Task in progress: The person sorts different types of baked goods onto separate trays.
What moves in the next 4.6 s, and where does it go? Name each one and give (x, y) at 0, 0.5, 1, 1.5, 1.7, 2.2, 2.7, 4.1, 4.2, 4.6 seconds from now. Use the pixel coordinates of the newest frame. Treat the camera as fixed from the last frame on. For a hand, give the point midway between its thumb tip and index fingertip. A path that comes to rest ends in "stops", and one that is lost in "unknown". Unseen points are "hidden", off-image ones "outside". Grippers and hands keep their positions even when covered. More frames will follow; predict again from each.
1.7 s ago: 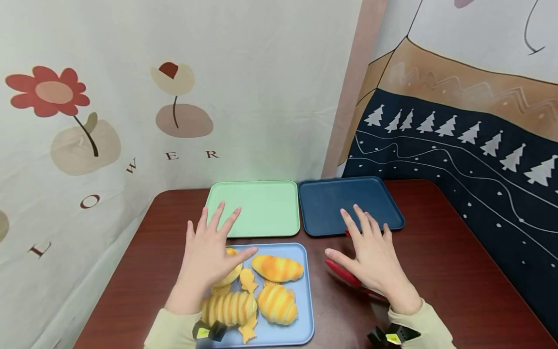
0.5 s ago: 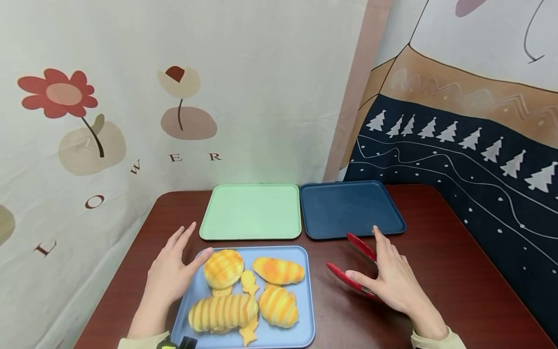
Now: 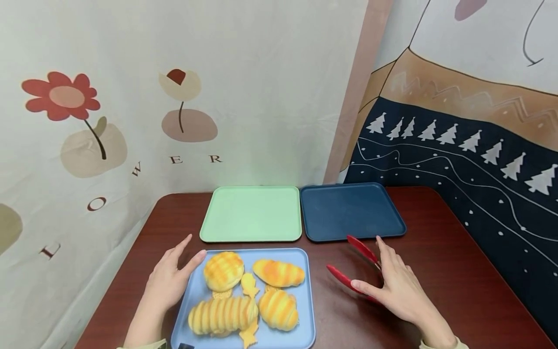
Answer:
red-tipped metal tongs: (368, 274) (368, 274) (368, 274) (370, 278) (369, 278) (366, 274) (356, 268) (329, 267) stops
left hand: (187, 244) (185, 252) (188, 260) (187, 266) (185, 267) stops
right hand: (359, 258) (359, 273) (360, 279) (361, 281) (360, 281) (360, 278) (354, 267) (323, 269) (323, 269) (320, 273)

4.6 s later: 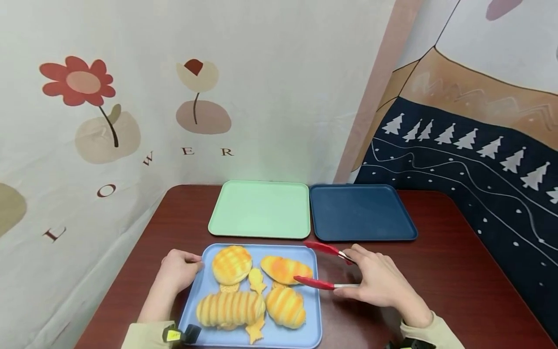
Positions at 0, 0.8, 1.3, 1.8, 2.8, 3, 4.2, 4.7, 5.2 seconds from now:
red-tipped metal tongs: (347, 272) (347, 277) (345, 276) (346, 271) (346, 248) (346, 245) (336, 226) stops
tapered orange-topped bread roll: (286, 269) (286, 269) (286, 269) (287, 268) (287, 249) (287, 244) (287, 224) stops
right hand: (328, 273) (328, 280) (328, 281) (330, 276) (329, 252) (329, 248) (322, 229) stops

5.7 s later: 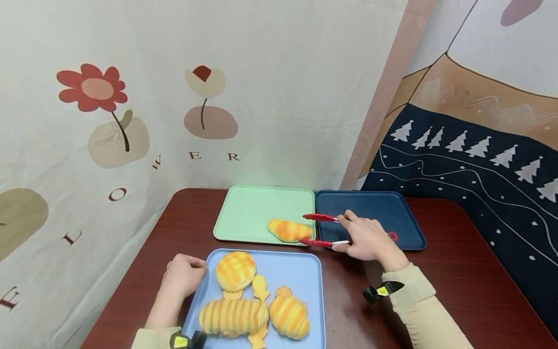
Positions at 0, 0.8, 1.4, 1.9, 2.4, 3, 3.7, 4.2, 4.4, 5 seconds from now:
red-tipped metal tongs: (341, 232) (351, 243) (348, 260) (345, 284) (345, 299) (341, 311) (339, 321) (339, 321) (341, 319) (343, 298)
plump striped croissant: (289, 317) (289, 317) (289, 317) (289, 317) (289, 317) (289, 317) (289, 317) (290, 315) (291, 314) (293, 296)
right hand: (328, 233) (336, 244) (334, 262) (330, 284) (329, 299) (323, 314) (320, 326) (322, 328) (323, 325) (328, 301)

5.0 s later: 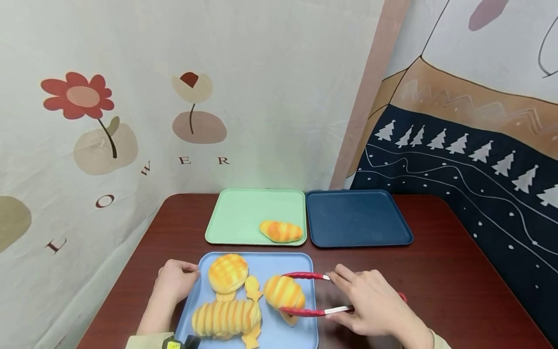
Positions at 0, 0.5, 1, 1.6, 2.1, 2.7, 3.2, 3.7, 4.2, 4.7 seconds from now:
red-tipped metal tongs: (333, 295) (333, 266) (333, 244) (332, 230) (329, 221) (322, 211) (321, 206) stops
plump striped croissant: (284, 295) (284, 265) (285, 244) (288, 230) (287, 222) (284, 213) (285, 207) stops
right hand: (319, 298) (318, 271) (318, 250) (318, 234) (315, 225) (309, 213) (308, 207) stops

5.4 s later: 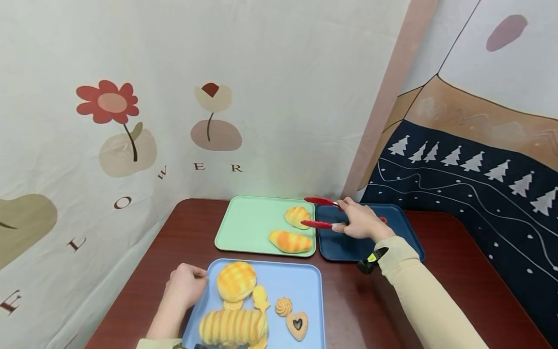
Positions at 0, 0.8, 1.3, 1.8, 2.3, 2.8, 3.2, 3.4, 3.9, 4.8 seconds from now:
red-tipped metal tongs: (337, 215) (329, 229) (314, 244) (296, 260) (281, 273) (277, 274) (277, 274) (277, 274) (278, 270) (276, 247)
round crosshatched bun: (236, 281) (236, 281) (236, 281) (236, 281) (236, 281) (236, 281) (237, 280) (236, 280) (237, 276) (237, 250)
right hand: (326, 215) (317, 229) (301, 246) (283, 263) (268, 275) (265, 278) (265, 278) (266, 278) (265, 272) (266, 248)

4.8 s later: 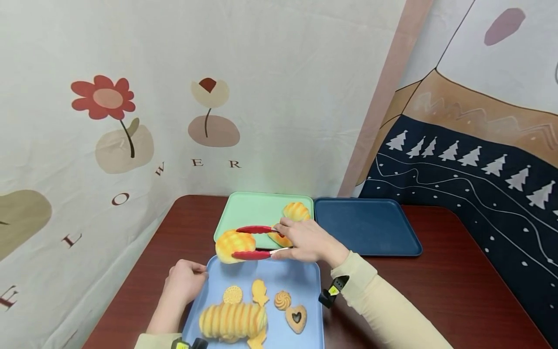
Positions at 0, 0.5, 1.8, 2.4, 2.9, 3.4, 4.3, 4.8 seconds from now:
red-tipped metal tongs: (275, 242) (275, 229) (275, 225) (276, 225) (281, 221) (289, 229) (291, 257) (286, 280)
round crosshatched bun: (235, 246) (239, 231) (246, 228) stops
right hand: (265, 244) (264, 231) (265, 229) (264, 227) (271, 221) (280, 230) (280, 261) (277, 283)

